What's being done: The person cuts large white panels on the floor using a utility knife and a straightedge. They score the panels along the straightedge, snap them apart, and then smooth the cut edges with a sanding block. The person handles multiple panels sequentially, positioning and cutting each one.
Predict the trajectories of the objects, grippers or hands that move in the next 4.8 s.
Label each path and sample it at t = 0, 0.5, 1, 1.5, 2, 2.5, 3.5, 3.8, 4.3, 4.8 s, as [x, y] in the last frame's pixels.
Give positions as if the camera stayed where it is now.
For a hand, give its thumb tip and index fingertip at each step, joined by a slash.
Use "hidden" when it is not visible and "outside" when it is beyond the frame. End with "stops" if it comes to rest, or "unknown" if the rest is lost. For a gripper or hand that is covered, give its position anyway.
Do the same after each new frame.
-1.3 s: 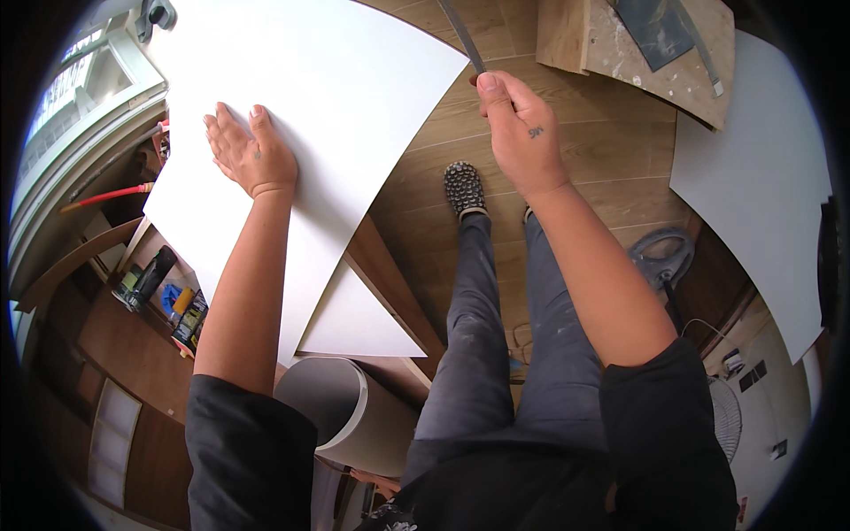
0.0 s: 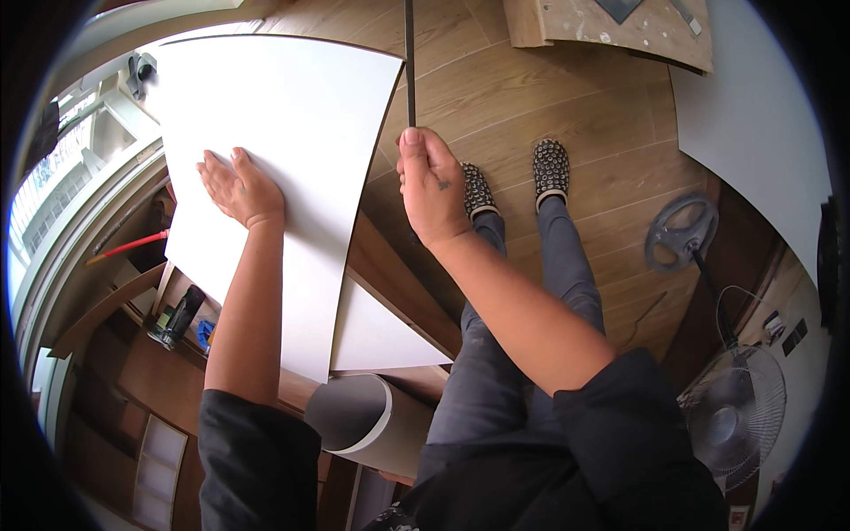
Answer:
long metal file with black handle: [410, 113] [406, 135] [412, 137] [462, 189] [488, 215] [494, 214] [496, 210] [497, 209] [498, 209] [503, 201]
right hand: [410, 128]/[399, 149] [405, 151]/[392, 173] [409, 151]/[399, 172] [462, 205]/[450, 222] [493, 222]/[485, 241] [498, 221]/[489, 240] [500, 218]/[489, 235] [500, 216]/[489, 234] [501, 215]/[488, 231] [503, 214]/[492, 211]

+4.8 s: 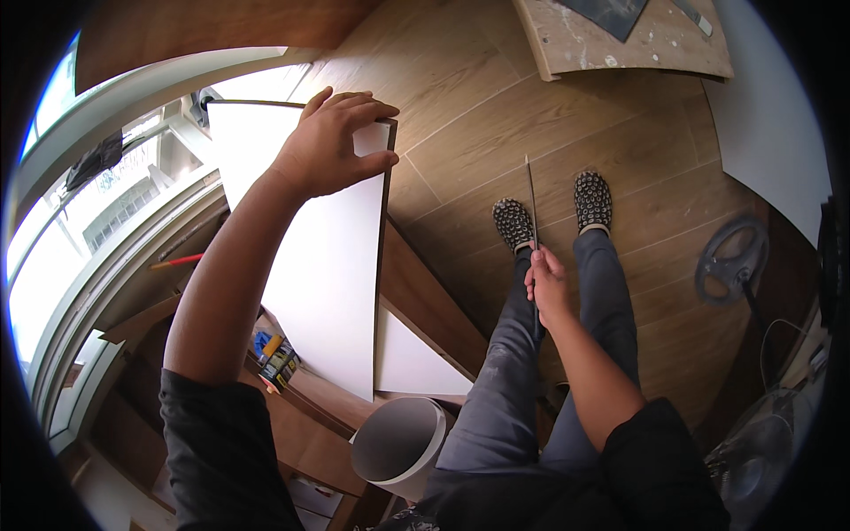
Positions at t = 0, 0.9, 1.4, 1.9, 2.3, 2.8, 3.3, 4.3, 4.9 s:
long metal file with black handle: [535, 239] [459, 167] [453, 171] [429, 152] [426, 141] [468, 168] [640, 72] outside outside
left hand: [398, 147]/[386, 105] [402, 171]/[330, 92] [402, 170]/[331, 91] unknown
right hand: [534, 251]/[526, 249] [464, 190]/[465, 169] [461, 194]/[462, 168] [440, 180]/[438, 152] [436, 161]/[436, 142] [476, 183]/[480, 169] [632, 86]/[629, 71] [523, 471]/[497, 308] [740, 295]/[732, 226]

